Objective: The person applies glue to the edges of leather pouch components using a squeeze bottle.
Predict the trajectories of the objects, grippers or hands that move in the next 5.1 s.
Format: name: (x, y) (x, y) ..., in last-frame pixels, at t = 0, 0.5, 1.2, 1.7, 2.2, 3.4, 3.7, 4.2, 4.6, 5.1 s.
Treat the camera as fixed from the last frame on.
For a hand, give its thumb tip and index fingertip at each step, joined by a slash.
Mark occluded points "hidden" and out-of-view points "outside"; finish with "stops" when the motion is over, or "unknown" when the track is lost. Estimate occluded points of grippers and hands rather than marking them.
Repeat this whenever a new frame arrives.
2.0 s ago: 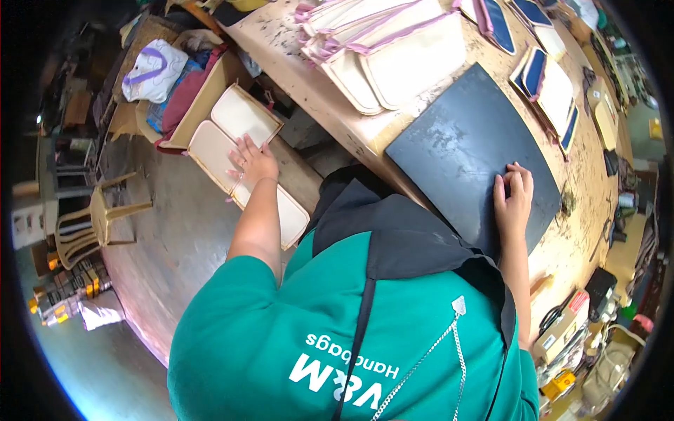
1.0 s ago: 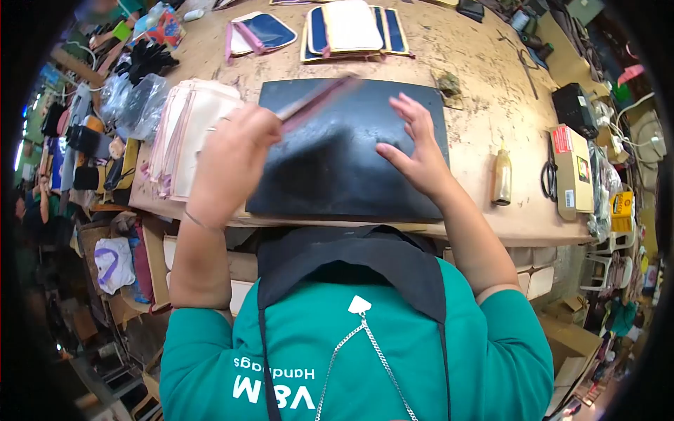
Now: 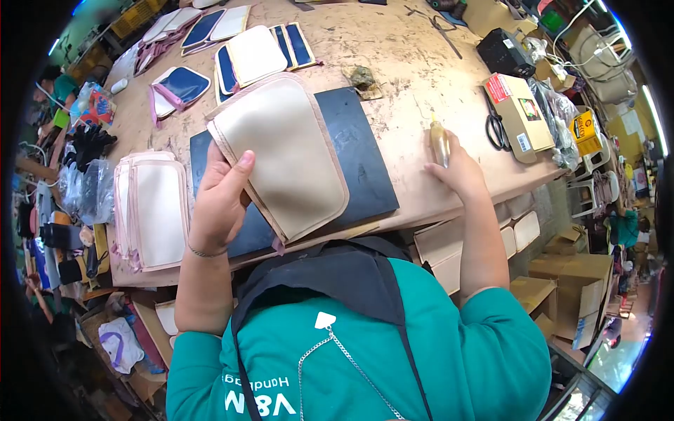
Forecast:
cream leather pouch with pink zipper: (284, 156) (286, 173) (288, 192) (291, 190) (294, 188) (281, 187) (272, 175) (260, 166) (250, 160) (263, 169)
squeeze bottle of yellow glue: (439, 143) (377, 102) (324, 120) (330, 125) (329, 94) (290, 148) (287, 163) (286, 171) (290, 186) (296, 196)
left hand: (248, 151)/(248, 124) (167, 188)/(254, 140) (159, 229)/(251, 152) unknown
right hand: (432, 165)/(446, 143) (400, 123)/(414, 61) (328, 163)/(340, 85) (333, 154)/(342, 85) (328, 113)/(349, 37) (284, 159)/(278, 103) (283, 176)/(274, 123) (283, 186)/(271, 137) (289, 204)/(273, 154) (296, 209)/(276, 169)

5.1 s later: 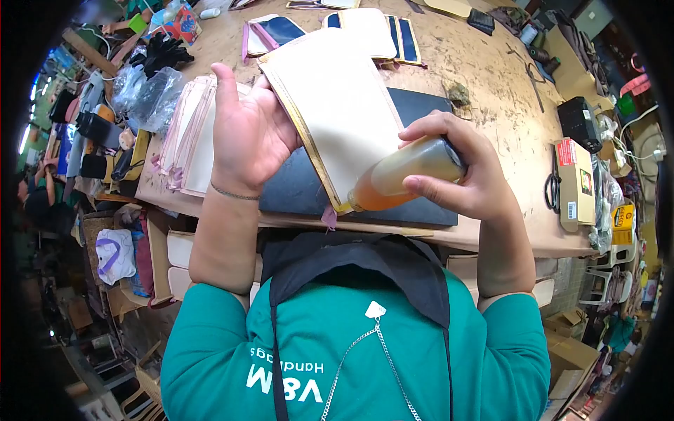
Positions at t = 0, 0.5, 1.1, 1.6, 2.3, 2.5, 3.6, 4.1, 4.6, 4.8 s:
cream leather pouch with pink zipper: (357, 139) (370, 153) (375, 160) (362, 146) (343, 134) (336, 129) (335, 133) (359, 137) (368, 129) (368, 130)
squeeze bottle of yellow glue: (406, 175) (442, 101) (442, 92) (421, 129) (410, 161) (406, 177) (403, 196) (500, 132) (488, 149) (486, 149)
right hand: (410, 186)/(409, 141) (461, 101)/(470, 54) (460, 86)/(466, 44) (428, 129)/(432, 85) (412, 167)/(413, 120) (409, 182)/(408, 137) (403, 204)/(399, 156) (554, 162)/(554, 79) (528, 170)/(536, 85) (523, 171)/(534, 96)

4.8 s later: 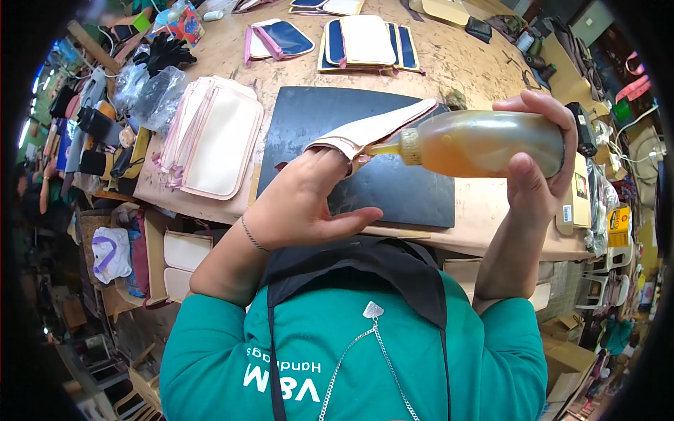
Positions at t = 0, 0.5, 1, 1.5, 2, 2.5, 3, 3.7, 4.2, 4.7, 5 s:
cream leather pouch with pink zipper: (371, 129) (367, 129) (359, 123) (345, 112) (349, 108) (358, 138) (351, 141) (349, 151) (360, 150) (361, 152) (370, 158)
squeeze bottle of yellow glue: (482, 144) (479, 140) (428, 134) (420, 84) (395, 147) (428, 79) (478, 112) (452, 119) (448, 106) (460, 116) (453, 111)
left hand: (375, 214)/(368, 152) (371, 212)/(362, 148) (325, 140)/(340, 100) (290, 164)/(331, 148) (284, 151)/(317, 79) (330, 141)/(330, 126) (318, 136)/(322, 124) (319, 145)/(325, 131) (326, 151)/(335, 138) (329, 156)/(338, 140) (332, 159)/(353, 152)
right hand: (518, 162)/(526, 95) (517, 159)/(531, 97) (475, 116)/(452, 91) (468, 80)/(423, 75) (435, 111)/(396, 111) (476, 85)/(439, 79) (505, 135)/(535, 86) (457, 150)/(500, 92) (450, 131)/(499, 84) (462, 138)/(500, 92) (454, 136)/(499, 95)

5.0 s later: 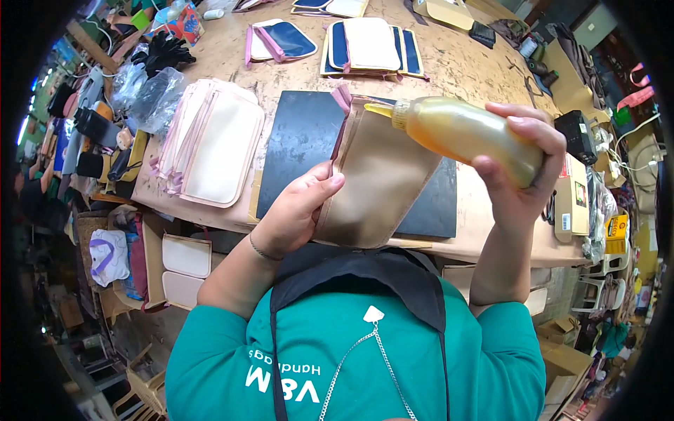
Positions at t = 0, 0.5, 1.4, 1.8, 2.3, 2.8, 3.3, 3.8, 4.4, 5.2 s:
cream leather pouch with pink zipper: (377, 174) (380, 173) (380, 176) (382, 177) (381, 178) (379, 179) (380, 173) (370, 165) (357, 155) (361, 162)
squeeze bottle of yellow glue: (469, 137) (457, 129) (457, 124) (452, 118) (441, 136) (425, 161) (427, 152) (415, 179) (403, 211) (408, 182)
left hand: (339, 175)/(360, 166) (339, 174)/(360, 165) (313, 164)/(364, 167) (310, 161)/(363, 166) unknown
right hand: (468, 162)/(516, 122) (451, 151)/(494, 119) (468, 132)/(493, 101) (461, 121)/(484, 95) (449, 141)/(467, 110) (431, 164)/(446, 134) (434, 154)/(452, 126) (419, 182)/(432, 150) (404, 217)/(416, 184) (412, 189)/(427, 156)

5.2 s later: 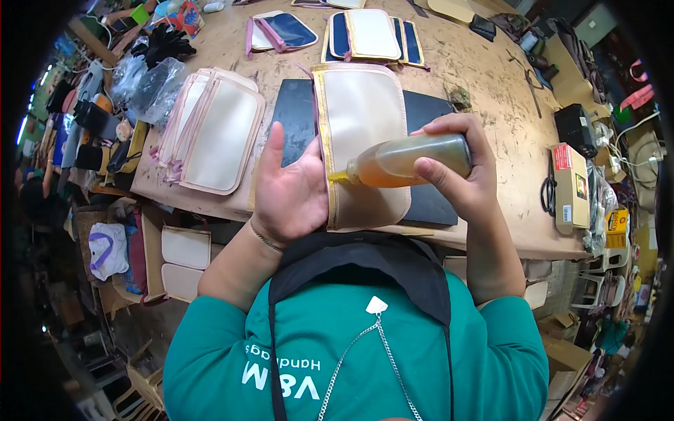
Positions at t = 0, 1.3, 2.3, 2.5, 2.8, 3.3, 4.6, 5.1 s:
cream leather pouch with pink zipper: (363, 142) (389, 144) (362, 131) (352, 122) (348, 118) (415, 122) (555, 258) (559, 251)
squeeze bottle of yellow glue: (411, 161) (440, 116) (414, 174) (408, 187) (405, 181) (473, 146) (488, 173) (488, 173)
left hand: (272, 121)/(355, 123) (273, 124)/(363, 138) (259, 108)/(351, 109) (253, 102)/(338, 98) (255, 102)/(335, 96) (311, 86)/(371, 95) (498, 242)/(500, 239) (486, 205)/(482, 209)
right hand: (415, 168)/(430, 135) (452, 109)/(466, 85) (417, 175)/(428, 145) (411, 189)/(422, 157) (409, 188)/(421, 154) (489, 164)/(496, 167) (567, 251)/(564, 243) (567, 239)/(565, 234)

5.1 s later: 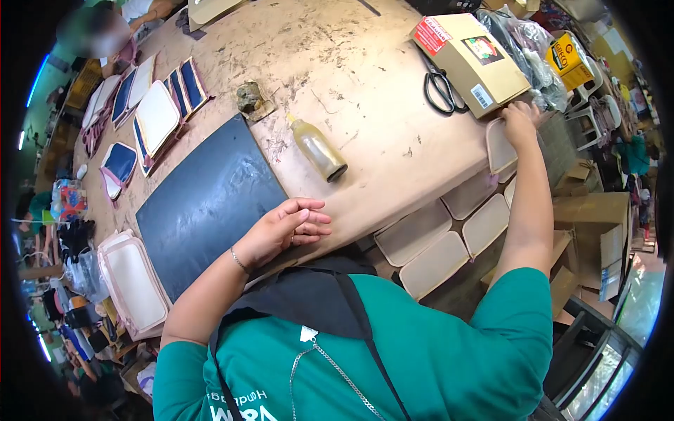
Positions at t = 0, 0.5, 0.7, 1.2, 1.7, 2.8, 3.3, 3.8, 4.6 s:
cream leather pouch with pink zipper: (503, 145) (500, 138) (502, 136) (500, 134) (473, 171) stops
squeeze bottle of yellow glue: (318, 151) (318, 151) (318, 151) (318, 151) (318, 151) (318, 151) (307, 137) (143, 264) (154, 283)
cream leather pouch with pink zipper: (137, 284) (137, 284) (137, 284) (137, 284) (137, 278) (202, 273) (151, 252) (139, 249) (152, 242)
left hand: (307, 211)/(322, 206) (307, 207)/(322, 202) (306, 210)/(321, 203) (286, 222)/(303, 212) (122, 267)/(107, 265) (191, 302)/(179, 286) (123, 278)/(115, 249) (137, 289)/(129, 274) (153, 286)/(146, 276)
right hand: (507, 122)/(502, 117) (509, 117)/(511, 113) (511, 115)/(513, 107) (509, 106)/(523, 96) (340, 117)/(342, 87) (153, 275)/(147, 261) (300, 164)/(307, 128) (127, 315)/(97, 259) (148, 318)/(116, 295)

